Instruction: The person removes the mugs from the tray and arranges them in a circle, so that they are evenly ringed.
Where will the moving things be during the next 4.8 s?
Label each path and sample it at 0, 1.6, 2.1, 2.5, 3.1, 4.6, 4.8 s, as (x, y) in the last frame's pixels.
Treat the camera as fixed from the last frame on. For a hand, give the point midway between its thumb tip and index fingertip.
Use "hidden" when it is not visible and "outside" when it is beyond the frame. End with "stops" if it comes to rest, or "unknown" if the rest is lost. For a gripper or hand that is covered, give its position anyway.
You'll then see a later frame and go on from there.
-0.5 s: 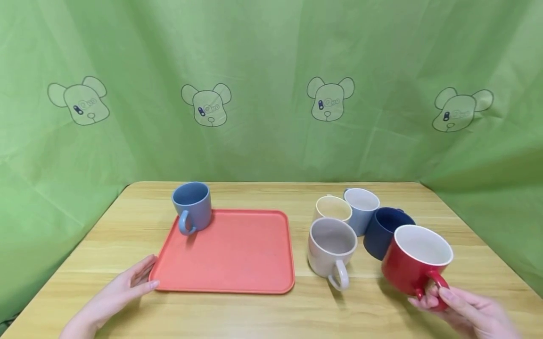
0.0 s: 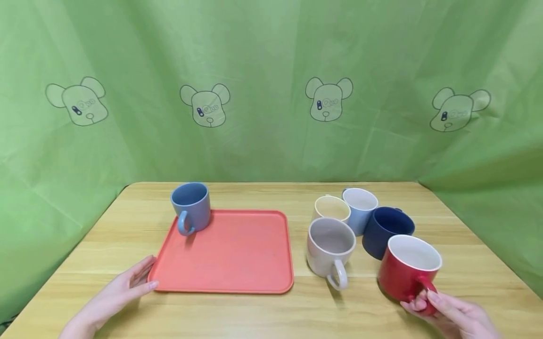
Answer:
right hand: (428, 293) (434, 283) (447, 242) (398, 204) (313, 172) (203, 226) (199, 228)

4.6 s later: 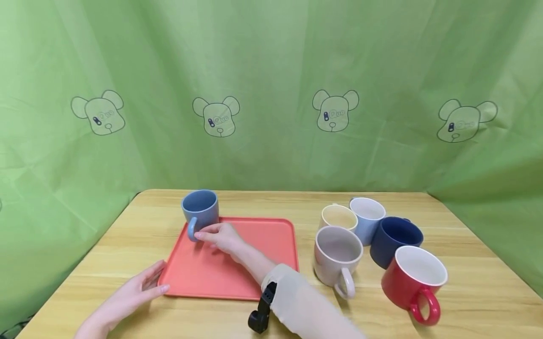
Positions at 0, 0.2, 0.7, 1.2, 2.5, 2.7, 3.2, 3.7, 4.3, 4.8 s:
steel blue mug: (201, 211) (201, 211) (200, 211) (200, 217) (268, 186) (293, 185) (355, 194) (390, 216) (404, 246) (392, 271)
right hand: (212, 233) (207, 235) (205, 233) (213, 230) (297, 210) (323, 211) (387, 223) (427, 250) (444, 293) (431, 313)

